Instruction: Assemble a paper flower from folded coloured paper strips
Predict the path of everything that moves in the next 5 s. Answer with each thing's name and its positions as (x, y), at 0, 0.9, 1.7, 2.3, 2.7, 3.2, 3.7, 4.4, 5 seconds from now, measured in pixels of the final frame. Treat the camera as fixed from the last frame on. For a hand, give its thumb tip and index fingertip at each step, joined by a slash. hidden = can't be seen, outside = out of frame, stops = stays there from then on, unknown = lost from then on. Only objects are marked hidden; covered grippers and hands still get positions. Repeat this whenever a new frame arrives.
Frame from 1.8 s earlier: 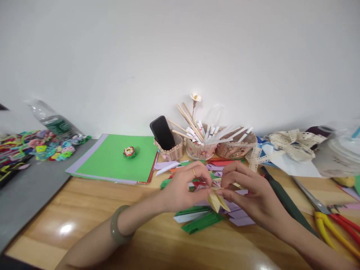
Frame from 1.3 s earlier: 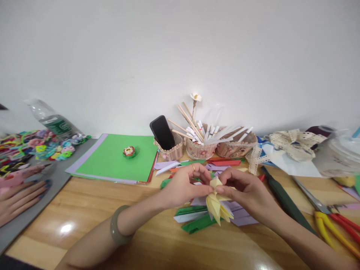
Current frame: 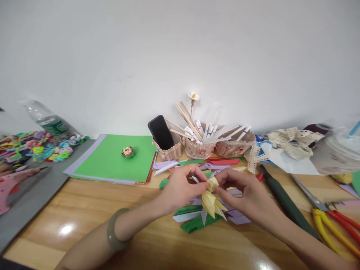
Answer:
yellow and lilac paper flower: (211, 199) (217, 196) (214, 174) (212, 175) (212, 175) (214, 188) stops
left hand: (211, 185)/(205, 183) (210, 187)/(214, 180) (205, 184)/(212, 185) (197, 176)/(206, 179) (195, 171)/(201, 176) (202, 178)/(197, 177) (206, 184)/(209, 184) (211, 182)/(210, 179) (212, 183)/(212, 182)
right hand: (214, 187)/(215, 190) (222, 183)/(215, 185) (221, 176)/(224, 187) (222, 172)/(225, 184) (224, 174)/(230, 186) (218, 174)/(217, 179) (218, 179)/(217, 182) (223, 184)/(218, 180) (222, 184)/(218, 181)

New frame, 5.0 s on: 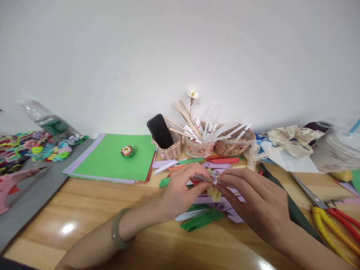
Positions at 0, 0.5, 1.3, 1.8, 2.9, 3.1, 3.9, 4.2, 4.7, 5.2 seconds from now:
yellow and lilac paper flower: (214, 188) (213, 190) (211, 197) (212, 198) (211, 187) (210, 174) (211, 173) (211, 173) (211, 173) (210, 168)
left hand: (212, 182)/(211, 181) (213, 183)/(211, 185) (212, 185)/(208, 184) (214, 184)/(209, 179) (209, 179)/(210, 178) (206, 180)/(210, 180) (204, 188)/(213, 185) (198, 179)/(207, 181) (197, 172)/(201, 176) (198, 159)/(193, 159)
right hand: (222, 182)/(218, 180) (221, 183)/(222, 190) (219, 184)/(217, 189) (217, 184)/(216, 189) (220, 181)/(212, 178) (225, 180)/(220, 178) (218, 179)/(222, 190) (222, 174)/(224, 185) (220, 172)/(225, 184) (216, 183)/(213, 158)

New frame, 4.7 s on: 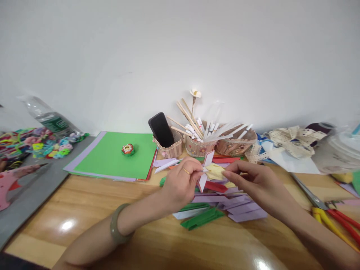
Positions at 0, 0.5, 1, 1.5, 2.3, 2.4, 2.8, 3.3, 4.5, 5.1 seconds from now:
yellow and lilac paper flower: (212, 172) (212, 167) (218, 174) (214, 175) (213, 179) (214, 181) (214, 186) (212, 188) (209, 184) (211, 184)
left hand: (199, 171)/(203, 175) (199, 158)/(194, 158) (211, 183)/(213, 163) (214, 187)/(215, 162) (215, 188)/(219, 166) (214, 189)/(222, 168) (216, 193)/(228, 180) (212, 189)/(231, 180) (219, 203)/(218, 178) (212, 174)/(207, 165)
right hand: (221, 171)/(226, 183) (217, 182)/(215, 157) (215, 181)/(216, 168) (220, 181)/(224, 179) (222, 185)/(223, 189) (222, 186)/(224, 191) (222, 189)/(223, 193) (222, 196)/(219, 192) (214, 194)/(208, 171) (217, 187)/(213, 182)

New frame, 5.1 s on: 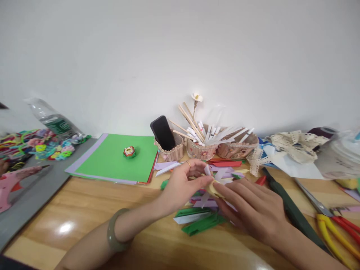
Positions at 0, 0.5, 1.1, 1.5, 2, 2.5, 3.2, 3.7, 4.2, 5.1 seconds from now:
yellow and lilac paper flower: (213, 189) (215, 194) (215, 191) (217, 191) (218, 190) (221, 207) (221, 209) (219, 208) (219, 204) (213, 178)
left hand: (214, 179)/(209, 169) (216, 189)/(216, 179) (214, 187)/(214, 188) (215, 191)/(213, 189) (216, 191)/(215, 196) (220, 196)/(212, 190) (220, 196)/(212, 191) (213, 192)/(211, 192) (216, 191)/(213, 190) (210, 180)/(211, 181)
right hand: (218, 192)/(215, 186) (225, 187)/(218, 180) (227, 191)/(219, 185) (230, 192)/(222, 193) (230, 191)/(222, 196) (222, 190)/(225, 197) (222, 192)/(227, 201) (228, 192)/(227, 199) (227, 190)/(226, 195) (224, 179)/(225, 185)

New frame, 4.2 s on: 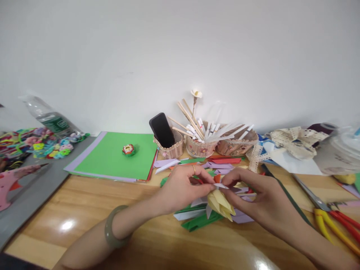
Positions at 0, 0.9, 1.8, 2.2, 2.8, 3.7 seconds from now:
yellow and lilac paper flower: (219, 200) (213, 175) (213, 175) (213, 178) (217, 189) (220, 179)
left hand: (215, 187)/(213, 187) (210, 177)/(210, 177) (202, 171)/(206, 175) (202, 171)/(204, 173) (209, 184)/(209, 183) (216, 186)/(223, 189)
right hand: (227, 186)/(226, 191) (224, 175)/(225, 181) (221, 175)/(229, 187) (233, 165)/(240, 182) (219, 177)/(217, 179) (230, 180)/(225, 177)

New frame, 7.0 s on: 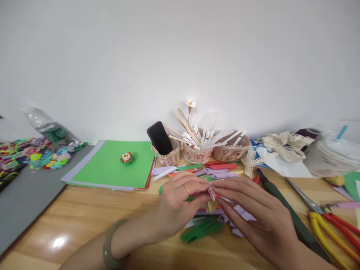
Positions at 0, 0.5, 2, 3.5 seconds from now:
yellow and lilac paper flower: (211, 200) (214, 202) (219, 213) (214, 210)
left hand: (214, 195)/(212, 191) (212, 196)/(213, 194) (219, 207)/(213, 202) (212, 198)/(207, 193)
right hand: (223, 199)/(213, 195) (221, 202)/(218, 205) (214, 197)/(220, 202) (214, 196)/(216, 205)

